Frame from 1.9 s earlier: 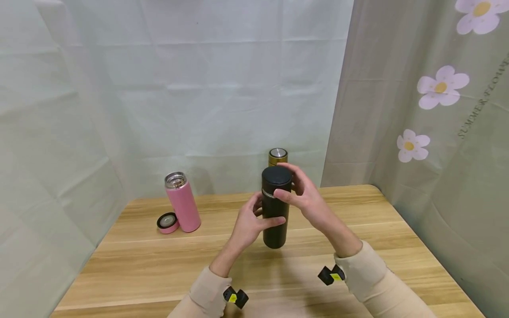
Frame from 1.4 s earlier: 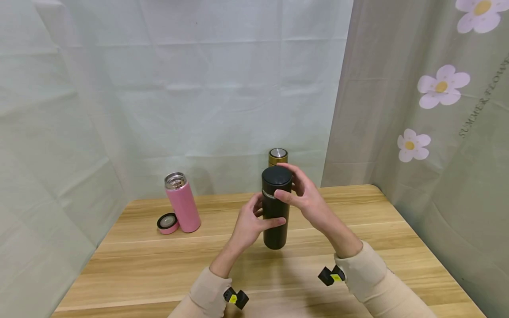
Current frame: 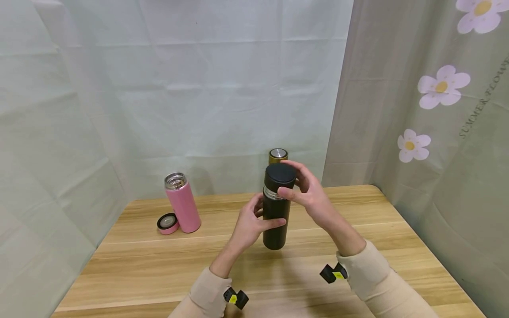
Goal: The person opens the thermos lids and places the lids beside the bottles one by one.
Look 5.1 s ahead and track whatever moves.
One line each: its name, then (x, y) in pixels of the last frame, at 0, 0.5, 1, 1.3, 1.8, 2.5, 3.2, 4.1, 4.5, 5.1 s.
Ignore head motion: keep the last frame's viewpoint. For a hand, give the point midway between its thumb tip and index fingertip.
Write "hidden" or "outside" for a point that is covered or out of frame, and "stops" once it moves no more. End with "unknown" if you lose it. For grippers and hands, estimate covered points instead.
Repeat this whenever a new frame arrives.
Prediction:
black thermos bottle: (275, 221) (275, 219) (276, 214) (278, 211) (293, 199) (320, 187) (332, 186) (347, 187) stops
black thermos lid: (280, 177) (293, 169) (305, 172) (314, 173) (330, 181) (353, 187) (356, 199) (361, 206) stops
left hand: (271, 206) (270, 205) (271, 201) (274, 197) (288, 187) (314, 177) (326, 177) (340, 180) (339, 180) (323, 184)
right hand: (271, 175) (284, 169) (294, 171) (303, 171) (323, 177) (344, 186) (348, 199) (353, 208) (357, 206) (348, 189)

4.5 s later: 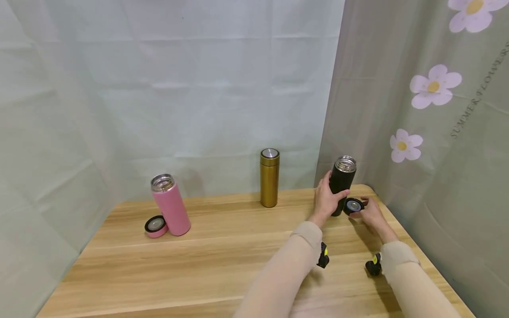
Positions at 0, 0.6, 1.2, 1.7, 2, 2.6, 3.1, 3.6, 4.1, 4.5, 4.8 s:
left hand: (332, 180) (315, 185) (271, 197) (255, 197) (251, 195) (246, 183) (250, 177) (253, 172) (252, 167) stops
right hand: (349, 206) (341, 190) (302, 197) (287, 198) (285, 198) (279, 191) (276, 188) (274, 181) (272, 177) (270, 175) (268, 174)

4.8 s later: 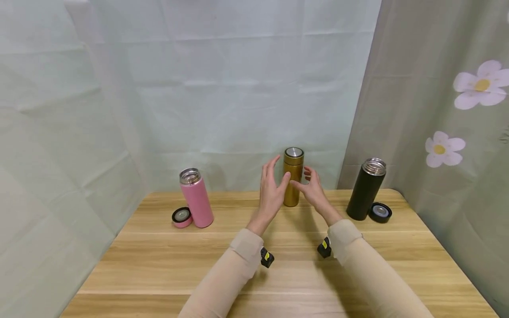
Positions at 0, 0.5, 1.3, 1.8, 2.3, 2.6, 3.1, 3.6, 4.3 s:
gold thermos bottle: (292, 184) (293, 184) (293, 184) (294, 190) (292, 202) (288, 207) (283, 213) (282, 214) (286, 218)
gold thermos lid with silver top: (294, 155) (294, 155) (295, 156) (297, 159) (294, 169) (289, 172) (284, 175) (286, 176) (287, 183)
left hand: (276, 164) (275, 163) (275, 163) (276, 160) (274, 168) (272, 169) (272, 171) (269, 170) (273, 176)
right hand: (290, 173) (288, 173) (284, 172) (283, 174) (281, 186) (277, 190) (271, 193) (270, 195) (273, 201)

